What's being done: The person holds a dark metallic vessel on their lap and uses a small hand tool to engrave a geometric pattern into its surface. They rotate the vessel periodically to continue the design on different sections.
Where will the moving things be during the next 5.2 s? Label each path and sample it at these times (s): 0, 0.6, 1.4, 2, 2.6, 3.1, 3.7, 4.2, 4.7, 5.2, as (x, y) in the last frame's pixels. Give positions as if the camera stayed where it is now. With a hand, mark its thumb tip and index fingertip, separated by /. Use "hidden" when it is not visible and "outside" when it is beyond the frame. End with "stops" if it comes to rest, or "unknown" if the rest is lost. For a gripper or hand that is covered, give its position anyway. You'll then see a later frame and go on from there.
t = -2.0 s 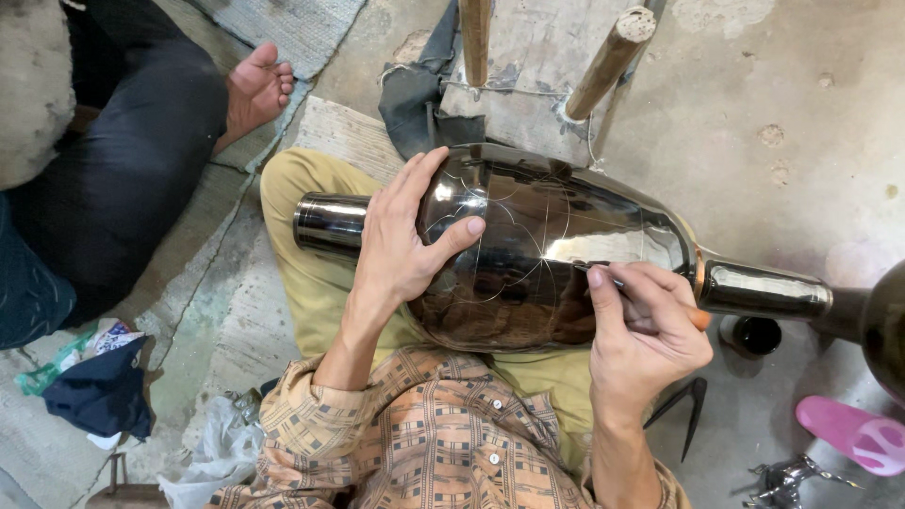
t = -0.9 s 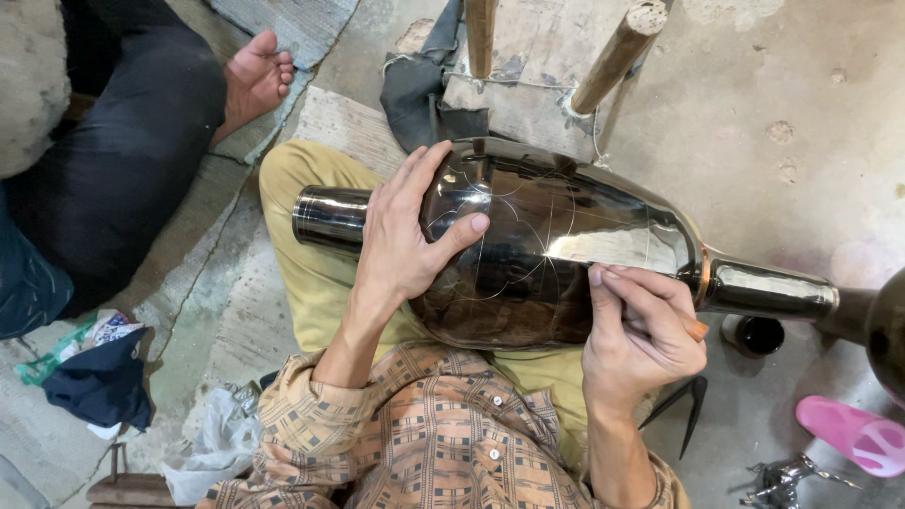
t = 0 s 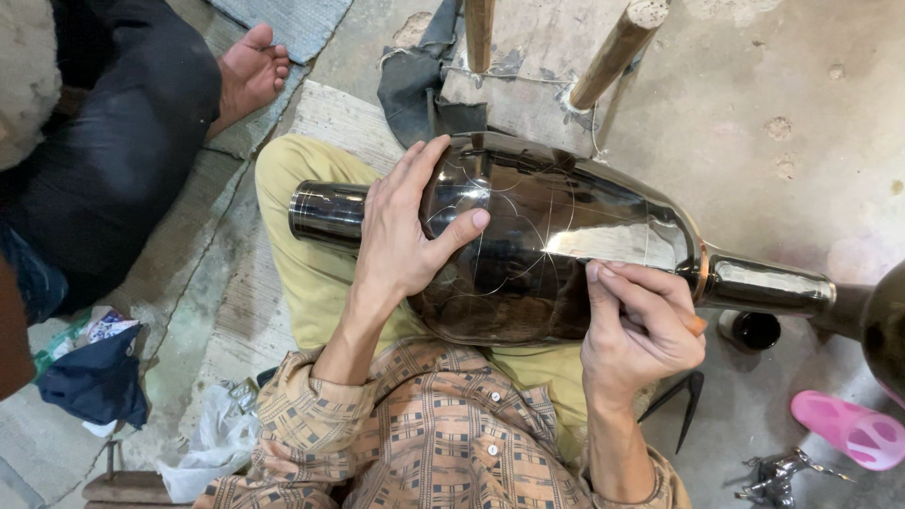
orange-handled engraving tool: (649, 296) (646, 290) (637, 288) (635, 287) (628, 288) (629, 281) stops
right hand: (590, 265)/(606, 268) (585, 266)/(601, 270) (577, 272)/(593, 273) (577, 273)/(591, 276) (567, 286)/(578, 287) (571, 278)/(581, 279) (573, 287)/(583, 286) stops

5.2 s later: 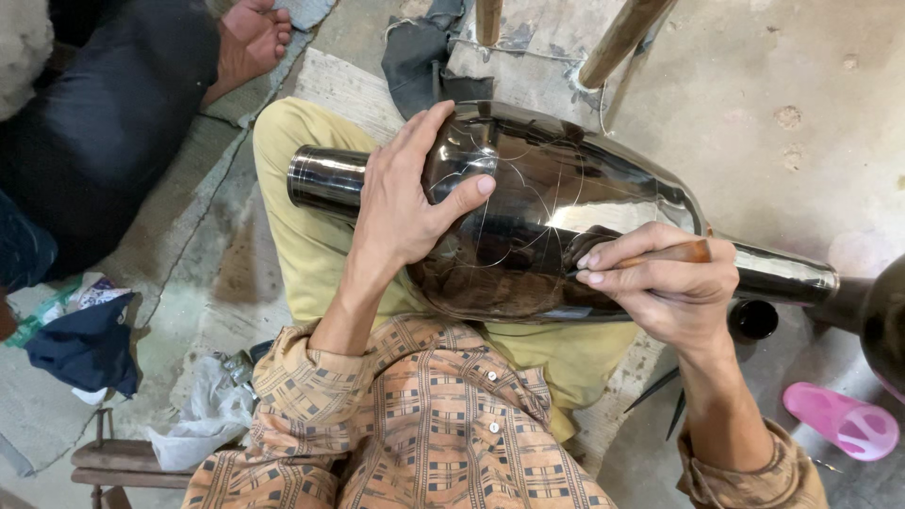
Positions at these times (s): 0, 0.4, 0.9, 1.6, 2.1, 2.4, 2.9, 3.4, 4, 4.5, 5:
orange-handled engraving tool: (643, 260) (644, 259) (840, 295) (849, 326) (853, 342) (856, 351) (664, 269) stops
left hand: (493, 185)/(446, 106) (495, 186)/(445, 104) (489, 194)/(447, 103) (330, 155)/(313, 171) (396, 159)/(319, 127) (507, 209)/(460, 106) (504, 201)/(458, 104) stops
right hand: (589, 273)/(595, 275) (592, 274)/(599, 277) (797, 282)/(798, 288) (808, 286)/(796, 290) (795, 290)/(789, 296) (840, 317)/(862, 316) (611, 247)/(626, 239) (605, 239)/(626, 233) (602, 237)/(622, 236) stops

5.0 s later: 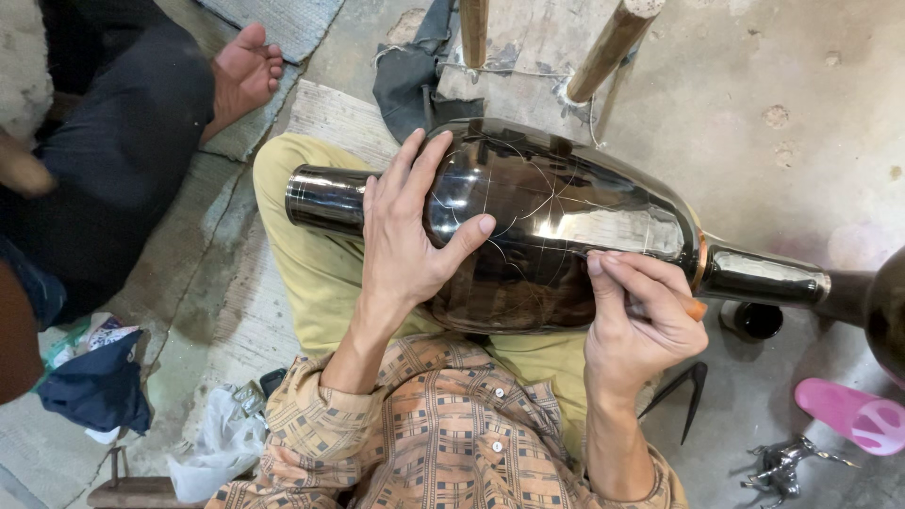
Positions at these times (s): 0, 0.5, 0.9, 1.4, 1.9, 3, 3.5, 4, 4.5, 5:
orange-handled engraving tool: (649, 286) (647, 285) (643, 281) (639, 280) (637, 279) (631, 272) stops
right hand: (590, 258)/(610, 257) (587, 257)/(606, 258) (583, 260)/(602, 261) (583, 267)/(594, 270) (581, 266)/(592, 268) (576, 279)/(586, 280) (577, 283)/(583, 281) (579, 282)/(581, 282) (580, 286)/(581, 285) (580, 290)/(582, 292)

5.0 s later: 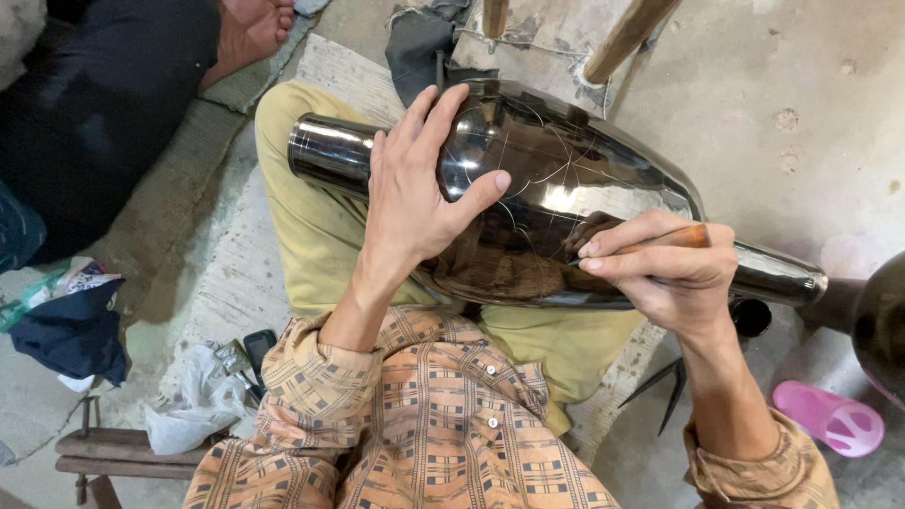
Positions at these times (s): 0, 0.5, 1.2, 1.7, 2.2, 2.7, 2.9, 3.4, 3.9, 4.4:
dark metallic vase: (556, 199) (559, 201) (567, 214) (556, 222) (569, 193) (570, 188) (569, 182) (572, 178) stops
orange-handled engraving tool: (643, 246) (694, 257) hidden hidden (820, 337) (654, 270) (641, 274) (636, 275) stops
left hand: (509, 182)/(457, 88) (512, 189)/(461, 88) (343, 113)/(314, 123) (325, 129)/(300, 138) (513, 183)/(481, 84) (508, 183)/(473, 84) (506, 181)/(469, 82) (507, 177)/(472, 79) stops
right hand: (590, 262)/(593, 262) (637, 266)/(651, 264) (796, 265)/(785, 276) (774, 296)/(782, 282) (790, 290)/(825, 286) (609, 239)/(628, 233) (602, 242)/(621, 239) (602, 237)/(615, 237) (598, 237)/(611, 237) (594, 234)/(607, 236)

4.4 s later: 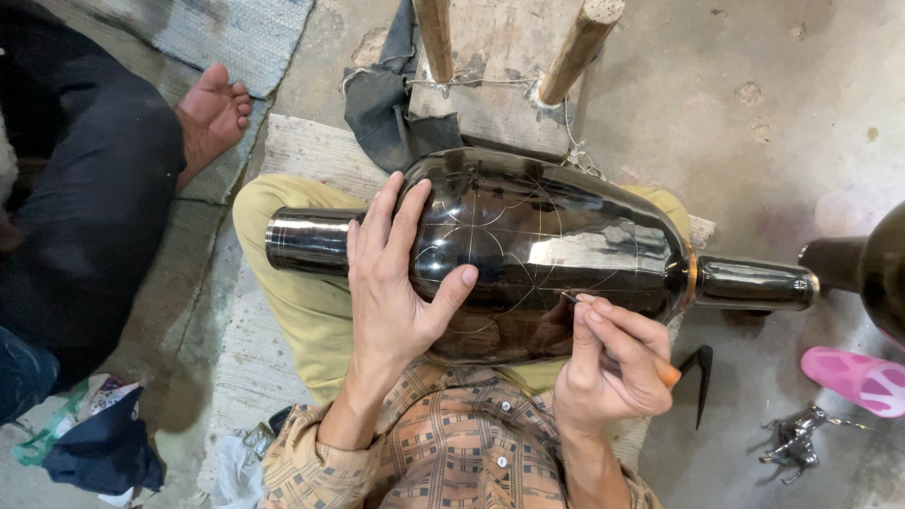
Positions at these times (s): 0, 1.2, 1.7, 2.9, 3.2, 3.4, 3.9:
dark metallic vase: (539, 259) (532, 263) (528, 265) stops
orange-handled engraving tool: (626, 338) (626, 328) (623, 326) (622, 316) (620, 316) (619, 318) (620, 308)
right hand: (581, 304)/(594, 307) (568, 306)/(584, 309) (565, 308)/(578, 313) (566, 311)/(572, 316) (565, 311)/(572, 316) (565, 315)/(571, 321) (565, 302)/(572, 306)

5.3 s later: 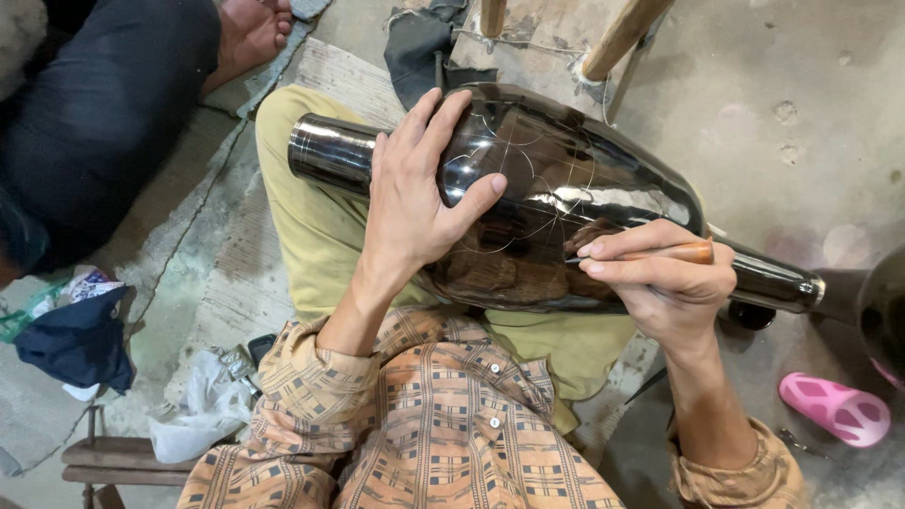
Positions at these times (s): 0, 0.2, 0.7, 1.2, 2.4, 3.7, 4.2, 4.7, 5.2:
dark metallic vase: (553, 202) (553, 203) (555, 202) (561, 203) (523, 267) (526, 208) (524, 199) (516, 191) (521, 200)
orange-handled engraving tool: (643, 256) (644, 258) (645, 256) (835, 240) hidden hidden hidden (673, 313) (588, 167)
left hand: (501, 185)/(458, 93) (502, 185)/(458, 93) (503, 183)/(460, 91) (502, 186)/(458, 92) outside (614, 14)/outside (461, 174)/(424, 120) (458, 186)/(421, 126) (456, 335)/(425, 273)
right hand: (590, 264)/(596, 263) (591, 266)/(595, 268) (593, 267)/(597, 268) (778, 245)/(780, 235) (596, 438)/(629, 396) (468, 405)/(475, 378) (469, 399)/(473, 382) (626, 320)/(636, 284) (529, 163)/(543, 139)

